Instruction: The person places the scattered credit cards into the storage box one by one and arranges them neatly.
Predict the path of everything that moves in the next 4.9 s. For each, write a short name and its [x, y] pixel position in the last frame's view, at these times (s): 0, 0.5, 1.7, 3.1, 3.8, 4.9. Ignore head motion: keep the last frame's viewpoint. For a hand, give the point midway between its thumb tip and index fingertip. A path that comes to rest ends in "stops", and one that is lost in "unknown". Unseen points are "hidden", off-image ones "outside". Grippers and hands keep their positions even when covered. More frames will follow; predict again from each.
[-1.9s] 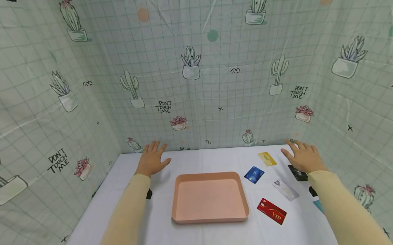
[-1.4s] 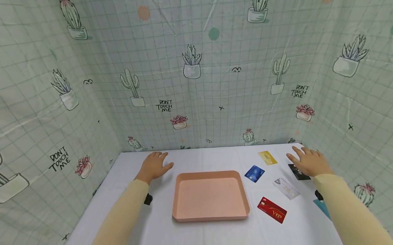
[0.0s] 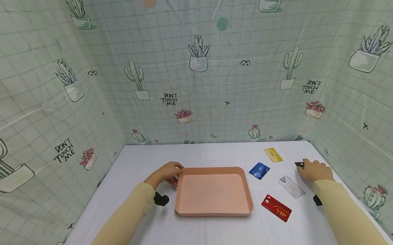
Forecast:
black VIP card: [300, 165] [298, 166] hidden [301, 167] [288, 163] [271, 157]

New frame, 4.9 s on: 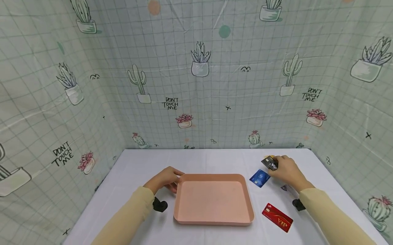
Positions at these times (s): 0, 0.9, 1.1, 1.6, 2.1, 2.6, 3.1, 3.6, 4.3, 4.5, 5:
black VIP card: [270, 163] [257, 164] [254, 163] [247, 164] [239, 167] [229, 170] [221, 174] [215, 179] [206, 185] [204, 188] [197, 197]
right hand: [272, 165] [258, 165] [255, 164] [248, 164] [241, 166] [231, 170] [223, 173] [217, 179] [208, 185] [205, 187] [200, 196]

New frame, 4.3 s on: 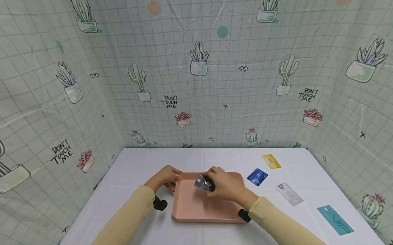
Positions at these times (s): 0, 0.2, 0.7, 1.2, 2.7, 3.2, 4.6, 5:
black VIP card: [204, 183] [202, 186] [195, 194] [190, 204] [187, 213] [188, 212] stops
right hand: [206, 183] [204, 185] [198, 193] [191, 204] [189, 211] [189, 212] [191, 208] [198, 207]

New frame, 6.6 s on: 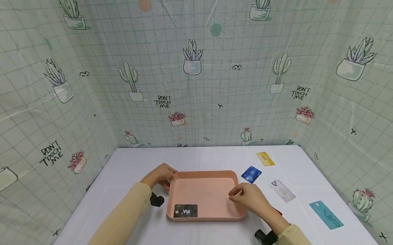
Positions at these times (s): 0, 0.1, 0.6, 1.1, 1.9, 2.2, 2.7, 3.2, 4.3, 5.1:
red VIP card: [278, 212] [278, 212] [278, 212] [278, 212] [268, 210] [268, 209] [268, 208] [269, 208] [269, 216] [266, 195]
right hand: [230, 195] [232, 195] [244, 197] [260, 202] [272, 213] [273, 213] [271, 210] [271, 212] [268, 215] [266, 195]

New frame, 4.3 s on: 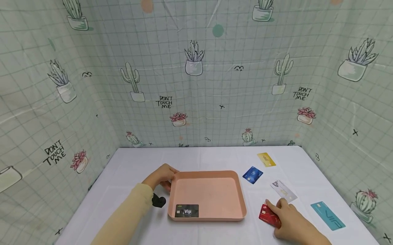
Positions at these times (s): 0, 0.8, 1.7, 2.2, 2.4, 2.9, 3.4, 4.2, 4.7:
red VIP card: [270, 216] [267, 195] [234, 185] [217, 185] [213, 186] [206, 189] [199, 192] [193, 196] [188, 197]
right hand: [269, 216] [267, 196] [235, 188] [220, 187] [217, 187] [210, 190] [204, 197] [198, 199] [194, 199]

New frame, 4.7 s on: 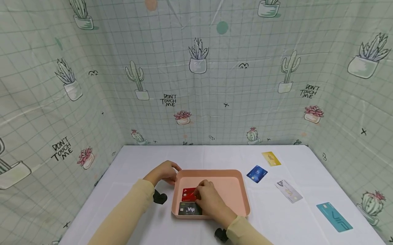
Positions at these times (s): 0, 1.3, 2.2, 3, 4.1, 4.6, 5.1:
right hand: [197, 197] [194, 198] [205, 193] [221, 187] [238, 185] [240, 185] [246, 185]

